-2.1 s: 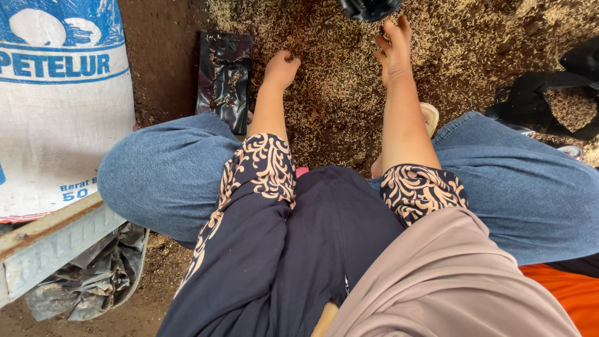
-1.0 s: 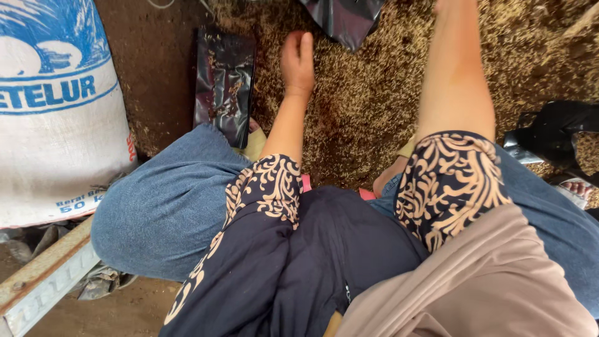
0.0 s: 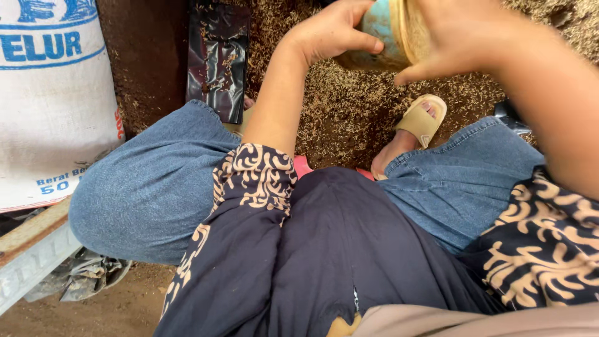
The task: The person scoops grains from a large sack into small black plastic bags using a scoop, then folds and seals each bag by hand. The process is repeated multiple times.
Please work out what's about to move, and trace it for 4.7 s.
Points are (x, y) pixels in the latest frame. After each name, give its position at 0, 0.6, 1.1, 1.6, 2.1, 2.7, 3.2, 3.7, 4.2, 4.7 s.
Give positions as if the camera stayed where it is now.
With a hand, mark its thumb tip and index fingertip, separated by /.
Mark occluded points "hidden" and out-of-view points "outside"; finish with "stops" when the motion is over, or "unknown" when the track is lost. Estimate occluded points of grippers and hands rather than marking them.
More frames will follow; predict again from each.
yellow plastic scoop: (388, 36) (358, 55) outside (402, 53) outside outside outside outside outside hidden
left hand: (381, 47)/(394, 22) (310, 29)/(322, 36) outside outside outside outside outside outside outside outside

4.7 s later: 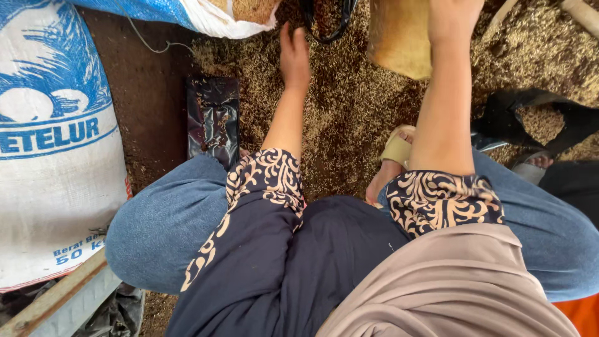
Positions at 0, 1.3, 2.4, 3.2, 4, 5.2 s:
black plastic bag: (328, 17) (328, 17) (315, 1) (335, 4) (331, 33) (343, 18)
yellow plastic scoop: hidden (366, 91) (351, 1) (430, 21) stops
left hand: (302, 34)/(286, 26) (330, 67)/(325, 61) (320, 38)/(314, 32) outside (301, 19)/(297, 18) (317, 7)/outside

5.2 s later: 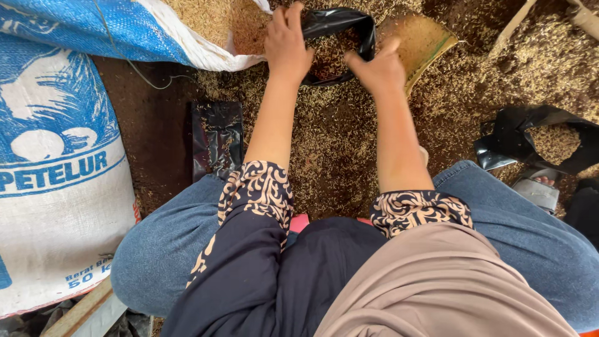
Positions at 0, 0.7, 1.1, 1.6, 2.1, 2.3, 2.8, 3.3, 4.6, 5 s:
black plastic bag: (335, 47) (329, 54) (331, 50) (319, 56) (352, 52) (356, 58) (345, 53) (337, 56) (360, 53) (358, 53)
left hand: (308, 40)/(295, 7) (295, 29)/(289, 33) (303, 72)/(279, 56) (302, 60)/(297, 66) (297, 64)/(294, 55) (312, 58)/(311, 51) (300, 46)/(300, 46) (305, 50)/(301, 48) (310, 55)/(306, 56) (324, 72)/(314, 62)
right hand: (357, 59)/(386, 48) (370, 36)/(365, 30) (374, 21)/(375, 16) (345, 32)/(347, 35) (360, 41)/(359, 37) (367, 40)/(362, 37) (370, 25)/(371, 17) (367, 44)/(376, 43) (379, 43)/(371, 42) (375, 32)/(367, 32)

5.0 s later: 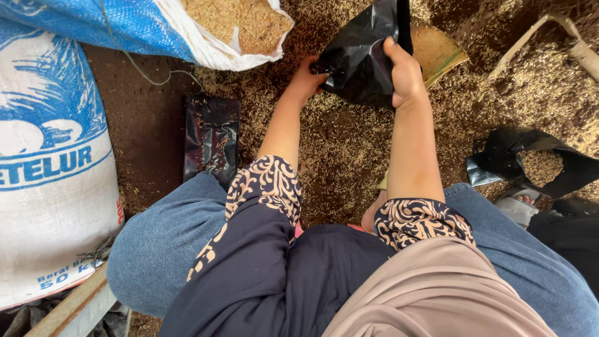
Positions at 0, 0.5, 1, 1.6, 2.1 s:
black plastic bag: (365, 56) (347, 62) (358, 53) (349, 52) (342, 48)
left hand: (327, 72)/(317, 60) (309, 77)/(301, 81) (339, 57)/(332, 55) (309, 58)/(312, 56) (310, 87)/(307, 77)
right hand: (388, 38)/(378, 37) (357, 40)/(349, 42) (337, 59)/(330, 65) (321, 53)/(311, 61) (322, 46)/(311, 52)

